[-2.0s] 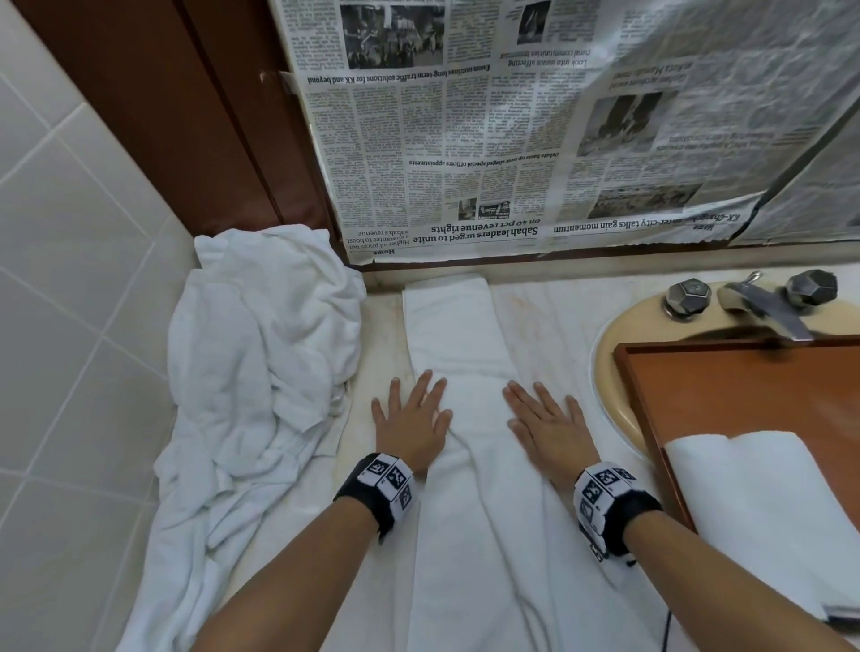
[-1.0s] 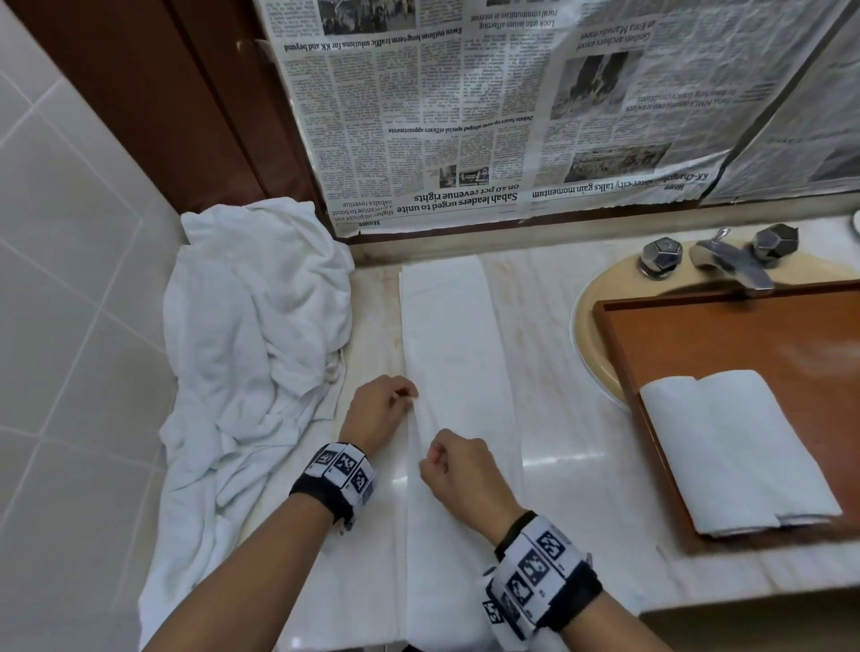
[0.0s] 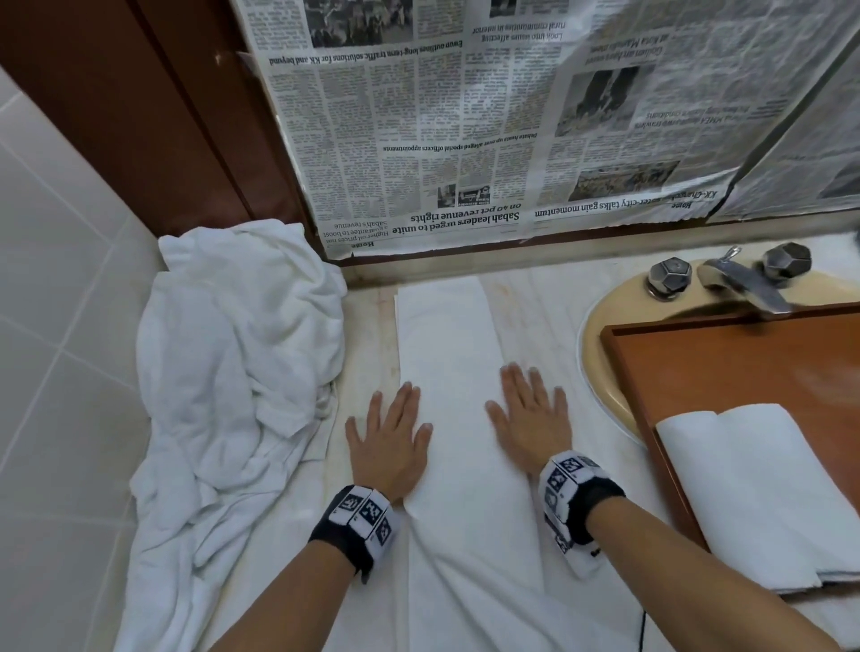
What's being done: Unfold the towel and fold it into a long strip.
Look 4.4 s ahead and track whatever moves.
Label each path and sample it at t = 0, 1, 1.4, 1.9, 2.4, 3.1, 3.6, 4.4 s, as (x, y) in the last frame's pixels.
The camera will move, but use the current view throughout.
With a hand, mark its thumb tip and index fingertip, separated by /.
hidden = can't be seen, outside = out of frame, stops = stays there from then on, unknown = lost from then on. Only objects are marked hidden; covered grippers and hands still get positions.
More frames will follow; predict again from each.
white hand towel: (464, 457) (465, 448) (475, 427) (482, 466) (479, 480) (476, 498) (474, 471) (466, 473)
left hand: (423, 423)/(411, 388) (439, 434)/(427, 402) (440, 369)/(428, 341) (454, 437)/(458, 425) (429, 474)/(436, 466) (430, 521)/(435, 495) (435, 527)/(427, 480) (443, 477)/(435, 437)
right hand: (494, 403)/(506, 370) (490, 450)/(489, 424) (486, 369)/(483, 345) (512, 467)/(512, 463) (481, 532)/(497, 534) (452, 612)/(467, 634) (474, 533)/(470, 499) (485, 472)/(480, 427)

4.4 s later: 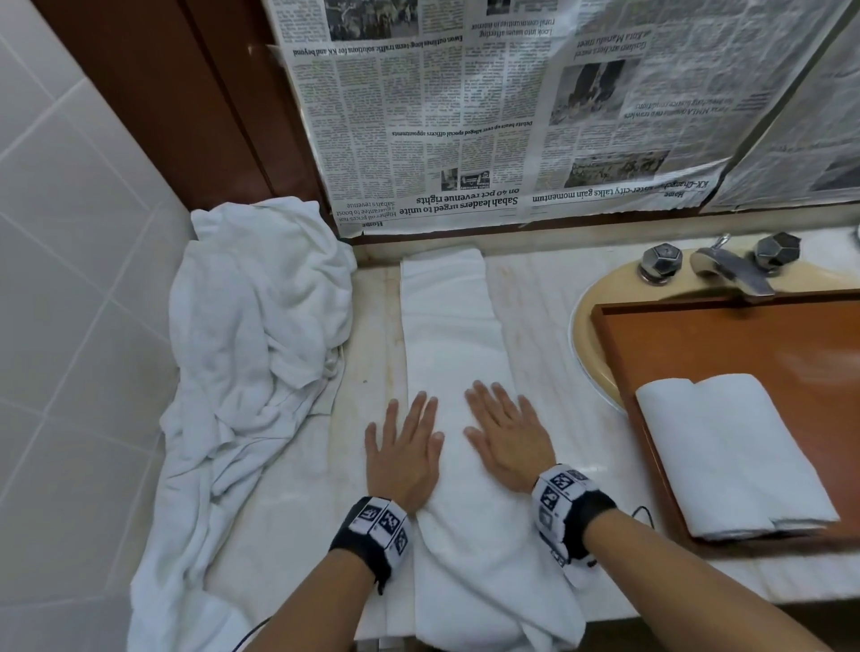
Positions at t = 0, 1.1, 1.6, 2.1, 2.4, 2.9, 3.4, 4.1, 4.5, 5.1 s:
white hand towel: (457, 430) (473, 405) (478, 414) (474, 436) (471, 444) (467, 449) (467, 453) (470, 431) (473, 421) (464, 411)
left hand: (436, 433)/(431, 398) (437, 379)/(427, 351) (457, 456)/(462, 447) (441, 496)/(447, 489) (427, 527)/(438, 520) (433, 536)/(430, 507) (442, 538)/(434, 490) (462, 499)/(457, 456) (450, 455)/(438, 417) (455, 520)/(447, 476)
right hand: (473, 426)/(473, 391) (507, 369)/(505, 346) (538, 456)/(538, 451) (501, 531)/(505, 508) (481, 579)/(477, 552) (492, 541)/(487, 518) (504, 536)/(506, 504) (489, 510)/(489, 463) (511, 455)/(512, 417) (508, 525)/(509, 480)

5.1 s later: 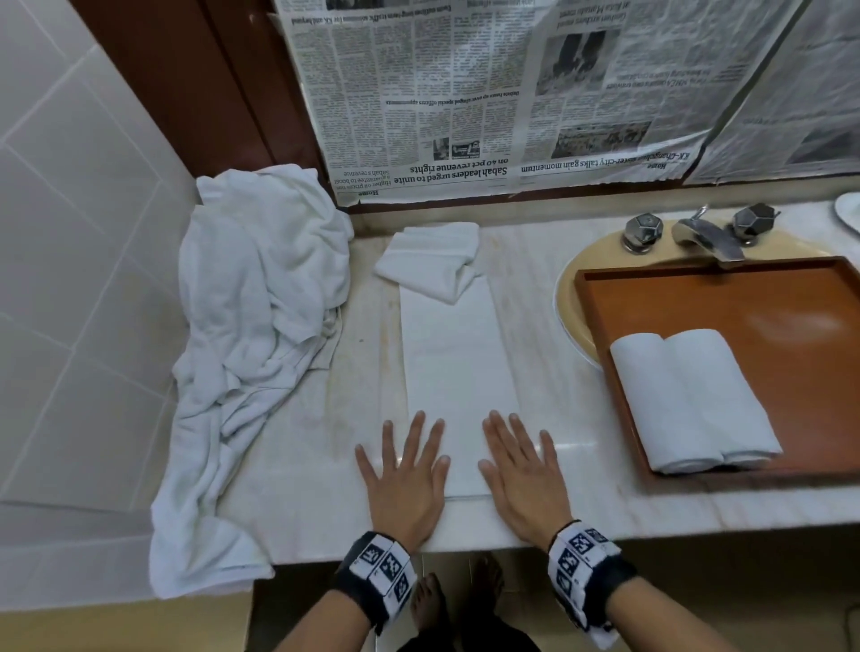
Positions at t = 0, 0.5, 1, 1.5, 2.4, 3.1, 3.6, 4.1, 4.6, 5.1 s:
white hand towel: (451, 363) (452, 372) (454, 361) (456, 371) (454, 370) (454, 379) (453, 383) (455, 382) (461, 393) (458, 391)
left hand: (441, 458)/(435, 421) (446, 512)/(444, 479) (441, 479)/(437, 466) (446, 509)/(438, 491) (423, 465)/(430, 456) (427, 466)/(422, 452) (436, 484)/(435, 466) (435, 439)/(428, 430) (464, 487)/(450, 451) (455, 449)/(446, 429)
right hand: (489, 462)/(492, 426) (505, 508)/(500, 487) (505, 468)/(500, 449) (517, 515)/(509, 496) (510, 475)/(507, 469) (503, 456)/(499, 451) (493, 479)/(495, 454) (500, 449)/(495, 434) (502, 445)/(497, 439) (489, 465)/(485, 439)

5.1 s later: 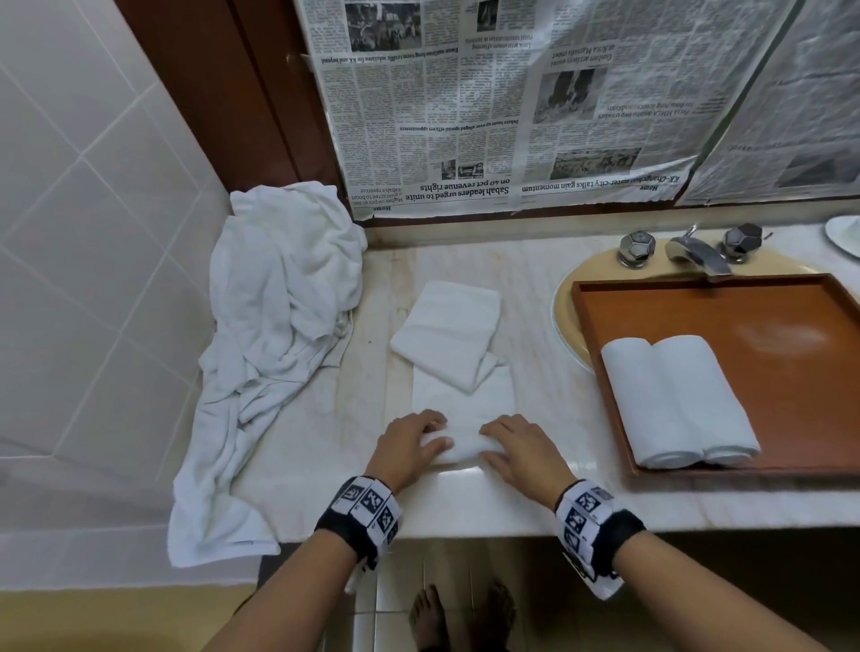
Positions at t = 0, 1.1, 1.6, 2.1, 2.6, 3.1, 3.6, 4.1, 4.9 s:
white hand towel: (457, 387) (460, 407) (453, 403) (467, 395) (469, 392) (467, 386) (467, 388) (469, 386) (468, 394)
left hand: (453, 440)/(445, 423) (463, 485)/(451, 452) (465, 478)/(457, 458) (457, 485)/(452, 458) (458, 486)/(455, 457) (464, 470)/(449, 440) (466, 468)/(440, 429) (461, 439)/(442, 409) (465, 461)/(454, 429)
right hand: (484, 456)/(482, 433) (487, 465)/(492, 446) (469, 428)/(472, 401) (498, 357)/(495, 341) (502, 373)/(497, 350) (494, 451)/(491, 447) (489, 451)/(492, 448) (485, 454)/(491, 433) (494, 451)/(495, 438)

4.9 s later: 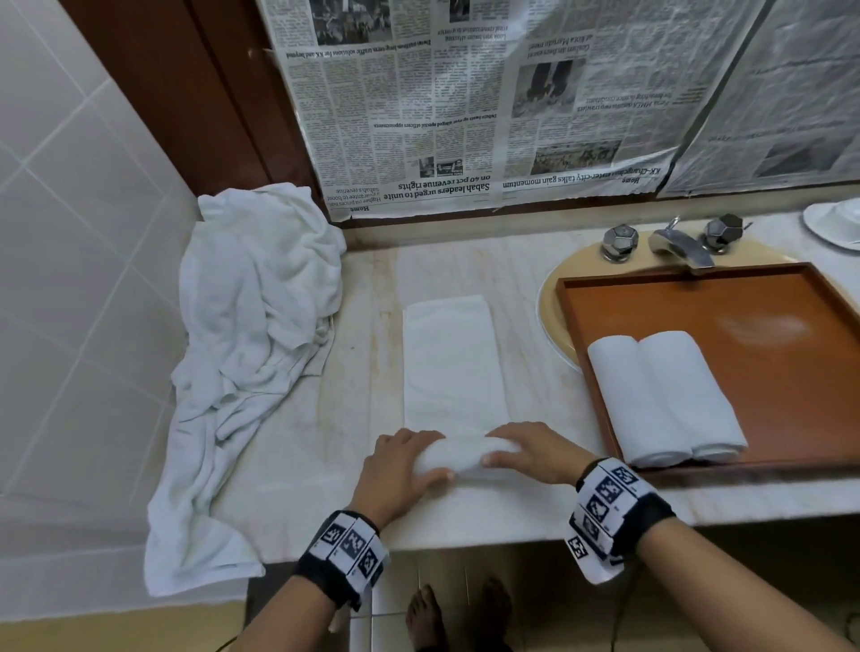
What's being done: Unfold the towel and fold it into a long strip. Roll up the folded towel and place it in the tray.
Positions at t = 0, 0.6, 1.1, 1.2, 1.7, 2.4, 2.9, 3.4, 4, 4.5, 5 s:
white hand towel: (454, 401) (454, 410) (453, 422) (453, 422) (448, 426) (454, 408) (455, 440) (456, 440) (458, 436) (476, 475) (564, 446)
left hand: (454, 471)/(441, 436) (451, 471)/(434, 429) (450, 457)/(430, 432) (452, 455)/(421, 440) (457, 475)/(416, 448) (453, 453)/(425, 405) (442, 467)/(426, 426) (459, 455)/(439, 424) (458, 415)/(429, 407) (467, 461)/(456, 444) (541, 455)/(553, 412)
right hand: (482, 459)/(483, 444) (479, 458)/(485, 422) (474, 471)/(477, 439) (473, 468)/(479, 447) (464, 485)/(472, 438) (465, 444)/(474, 417) (473, 477)/(480, 424) (476, 482)/(487, 429) (468, 450)/(477, 402) (489, 490)/(501, 458) (591, 474)/(596, 434)

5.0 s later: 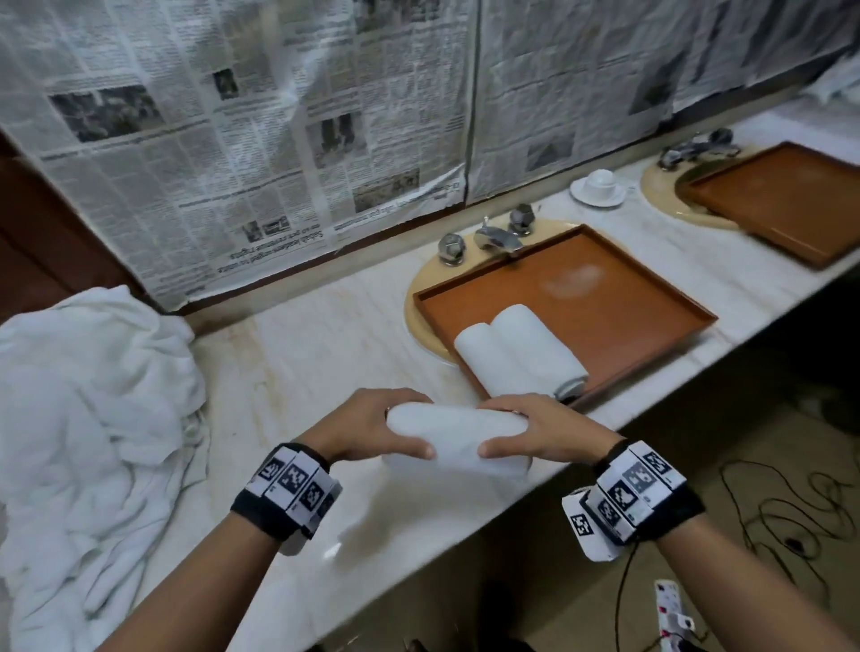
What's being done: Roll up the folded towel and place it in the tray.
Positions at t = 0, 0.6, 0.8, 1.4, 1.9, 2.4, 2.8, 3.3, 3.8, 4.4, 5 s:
white hand towel: (458, 437) (579, 323) (591, 320) (571, 342) (566, 323) (572, 331) stops
crumpled white towel: (60, 444) (60, 444) (60, 444) (60, 444) (60, 444) (60, 444) (60, 444) (73, 417) (64, 437) (146, 512) (253, 520)
left hand: (435, 453)/(435, 412) (577, 303)/(575, 282) (592, 295)/(582, 281) (569, 312)/(567, 302) (552, 305)/(540, 279) (379, 382)/(354, 350) (208, 460)/(180, 429) (95, 456)/(34, 444) (54, 469)/(59, 443) (56, 487)/(45, 482) (138, 557)/(114, 568)
right hand: (479, 450)/(476, 415) (607, 337)/(612, 309) (610, 329)/(619, 310) (583, 338)/(595, 350) (572, 324)/(587, 311) (412, 373)/(424, 332) (265, 425)/(277, 370) (163, 420)/(169, 378) (77, 486)/(88, 429) (121, 484)/(141, 472) (342, 441)/(334, 446)

